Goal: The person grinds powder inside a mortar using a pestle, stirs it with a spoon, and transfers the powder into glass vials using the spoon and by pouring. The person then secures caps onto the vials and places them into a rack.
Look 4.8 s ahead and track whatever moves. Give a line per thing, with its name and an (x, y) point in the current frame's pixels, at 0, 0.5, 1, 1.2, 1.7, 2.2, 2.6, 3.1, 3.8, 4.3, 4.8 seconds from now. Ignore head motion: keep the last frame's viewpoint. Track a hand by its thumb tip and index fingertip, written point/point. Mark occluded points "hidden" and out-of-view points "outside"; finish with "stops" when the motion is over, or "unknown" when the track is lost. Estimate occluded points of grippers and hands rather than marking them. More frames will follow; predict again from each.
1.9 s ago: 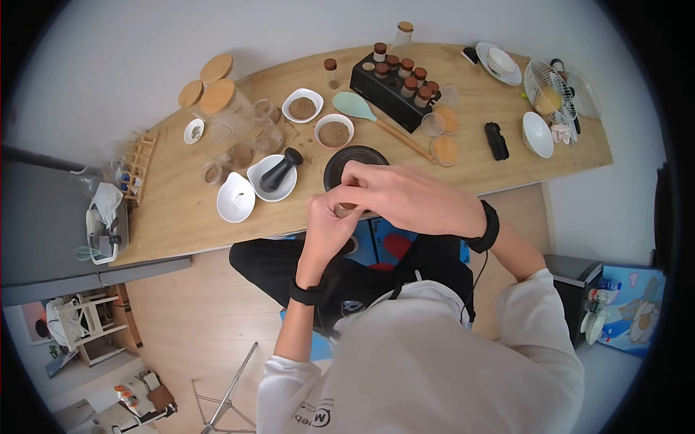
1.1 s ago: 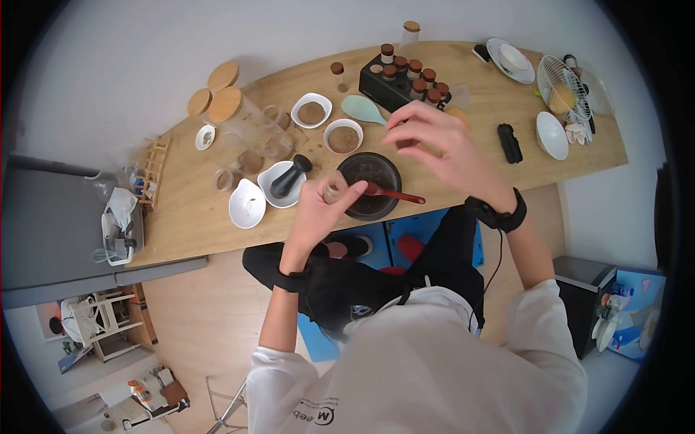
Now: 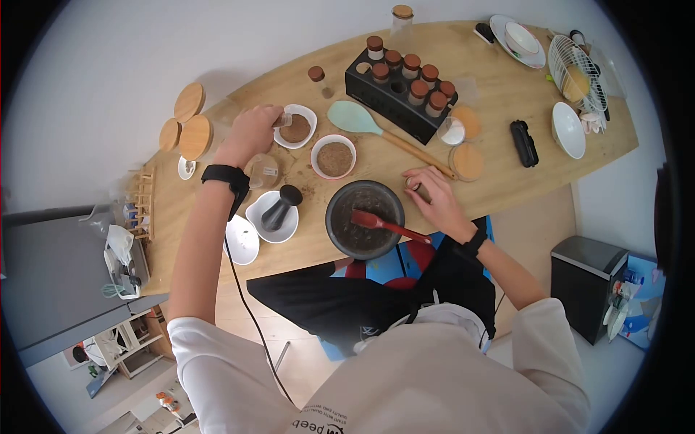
left hand: (267, 128)/(277, 119) (275, 128)/(282, 107) (283, 123)/(287, 111) (282, 123)/(282, 112) (282, 125)/(272, 109) (285, 121)/(269, 111) (283, 117)/(266, 109) (279, 112)/(266, 104) (284, 108)/(265, 109) (283, 102)/(260, 115) (286, 101)/(260, 113)

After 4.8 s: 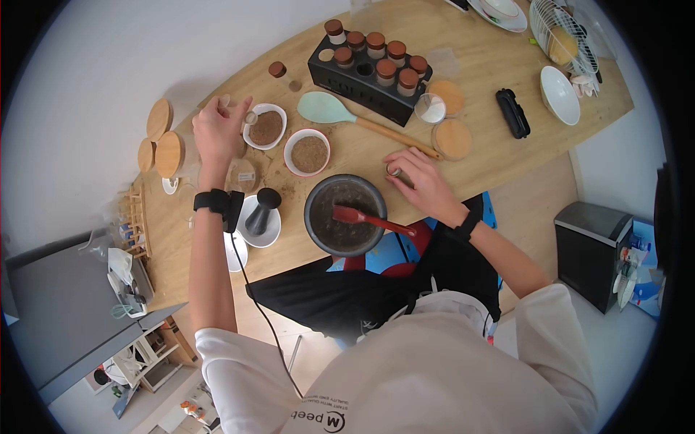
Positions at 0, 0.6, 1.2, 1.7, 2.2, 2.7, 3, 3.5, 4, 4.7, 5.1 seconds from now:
clear glass vial: (240, 112) (246, 120) (244, 126) (242, 126) (242, 129) (243, 125) (239, 119) (242, 120) (241, 121) (242, 127) (235, 127)
red silicone spoon: (369, 219) (369, 219) (365, 224) (353, 167) (263, 108) (267, 102) (273, 139) (268, 122) (266, 91) (268, 106) (302, 120)
left hand: (250, 103)/(227, 120) (243, 119)/(228, 114) (238, 137)/(229, 123) (236, 132)/(225, 123) (235, 137)/(224, 127) (236, 130)/(224, 124) (231, 107)/(220, 109) (240, 102)/(229, 106) (234, 117)/(224, 115) (235, 128)/(225, 119) (228, 131)/(217, 125)
right hand: (392, 179)/(398, 173) (402, 179)/(404, 165) (391, 232)/(398, 213) (390, 168)/(379, 165) (273, 107)/(277, 106) (285, 104)/(284, 99) (290, 127)/(286, 124) (286, 118)/(282, 112) (291, 94)/(288, 89) (285, 103)/(281, 98) (350, 110)/(333, 110)

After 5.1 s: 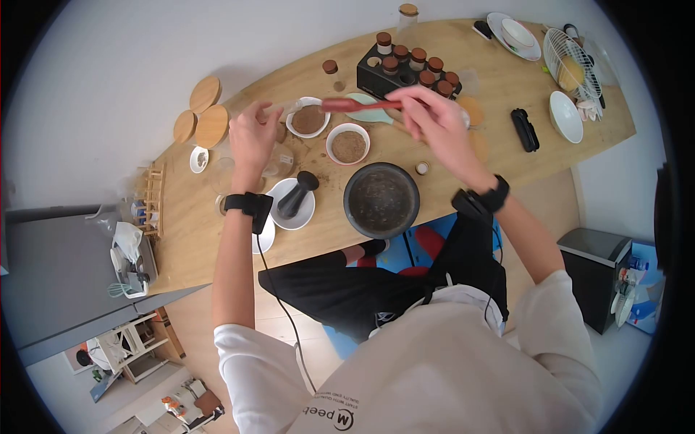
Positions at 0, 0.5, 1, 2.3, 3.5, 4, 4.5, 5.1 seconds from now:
clear glass vial: (286, 110) (281, 110) (276, 107) (364, 179) (374, 188) (370, 171) (364, 179) (370, 182)
brown wooden vial cap: (421, 168) (421, 168) (421, 168) (393, 161) (401, 170) (391, 151) (390, 155) (394, 160)
red silicone spoon: (362, 105) (397, 201) (410, 208) stops
left hand: (280, 112)/(268, 106) (274, 113)/(261, 115) (269, 116)/(257, 119) (359, 191)/(346, 183) (373, 202)/(359, 180) (369, 188)/(354, 169) (363, 193)/(348, 174) (369, 197)/(355, 177)
right hand: (404, 102)/(389, 102) (420, 201)/(416, 198) (433, 164)/(431, 156) (402, 173)/(382, 154) (388, 162)/(404, 170) (392, 181)/(385, 150) (393, 177)/(384, 142) (402, 174)/(382, 153)

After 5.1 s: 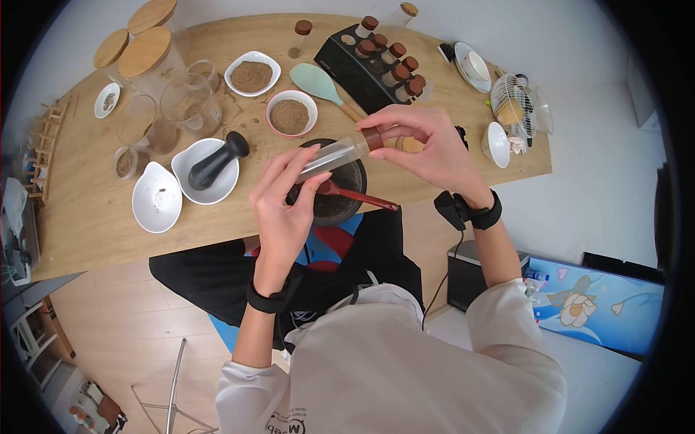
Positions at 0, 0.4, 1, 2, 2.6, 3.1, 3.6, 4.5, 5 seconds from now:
clear glass vial: (331, 157) (329, 159) (337, 164) (372, 193) (388, 212) (360, 202) (344, 213) (354, 253) (368, 242)
brown wooden vial cap: (371, 139) (366, 141) (380, 149) (413, 178) (418, 198) (403, 215) (390, 241) (379, 243) (394, 234)
left hand: (324, 175)/(315, 147) (324, 176)/(315, 149) (332, 179)/(323, 153) (361, 202)/(354, 173) (371, 214)/(367, 186) (347, 210)/(335, 181) (332, 219)/(317, 189) (344, 245)/(341, 221) (353, 234)/(356, 210)
right hand: (376, 156)/(362, 128) (370, 159)/(359, 132) (383, 161)/(369, 134) (401, 183)/(386, 156) (392, 158)/(398, 185) (400, 180)/(373, 174) (404, 202)/(366, 169) (377, 232)/(361, 198) (380, 222)/(377, 200)

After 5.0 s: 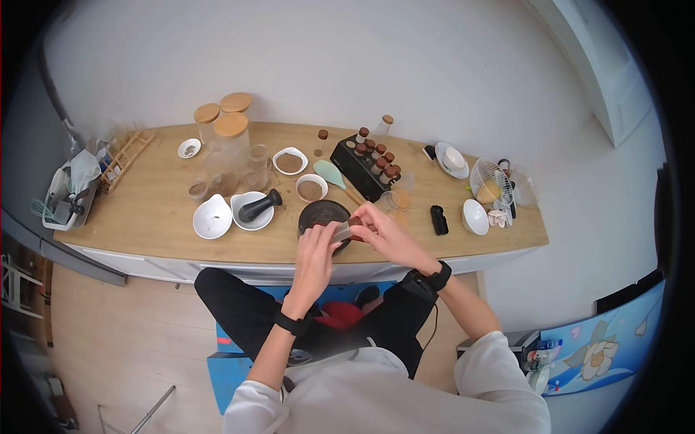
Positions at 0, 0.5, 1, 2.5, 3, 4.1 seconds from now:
clear glass vial: (341, 231) (375, 149) (370, 153) (367, 163) stops
brown wooden vial cap: (355, 225) (391, 142) (375, 140) (368, 157) stops
clear glass vial: (358, 154) (358, 154) (358, 154) (334, 225) (329, 254) (318, 264)
brown wooden vial cap: (361, 148) (361, 148) (361, 148) (343, 204) (335, 234) (325, 239)
left hand: (338, 244)/(338, 223) (312, 211)/(306, 197) (309, 213)/(308, 204) (339, 224)/(332, 202) (341, 253)/(344, 241) (327, 260)/(328, 250)
right hand: (351, 229)/(352, 221) (385, 142)/(393, 142) (371, 141)/(379, 137) (337, 205)/(348, 199) (342, 251)/(333, 239) (334, 251)/(321, 244)

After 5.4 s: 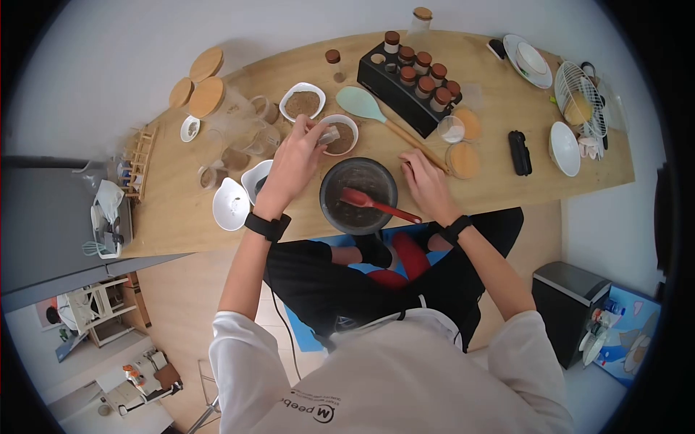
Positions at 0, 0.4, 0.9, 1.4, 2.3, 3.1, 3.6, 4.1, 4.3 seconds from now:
red silicone spoon: (377, 205) (377, 205) (377, 205) (377, 205) (404, 154) (364, 126) (365, 123) (373, 137) (373, 136)
clear glass vial: (327, 136) (330, 138) (332, 132) (324, 128) (322, 120) (326, 119) (323, 117) stops
left hand: (322, 149)/(328, 126) (323, 147)/(329, 127) (331, 141)/(327, 126) (333, 136)/(321, 110) (331, 126)/(317, 108) (334, 126)/(315, 100) (332, 125)/(312, 100) (325, 118)/(305, 96) (326, 118)/(309, 96)
right hand: (406, 168)/(404, 159) (403, 169)/(406, 156) (404, 170)/(405, 159) (405, 171)/(409, 156) (432, 171)/(421, 159) (381, 136)/(371, 125) (383, 136)/(371, 124) (387, 143)/(379, 136) (386, 146)/(379, 138)

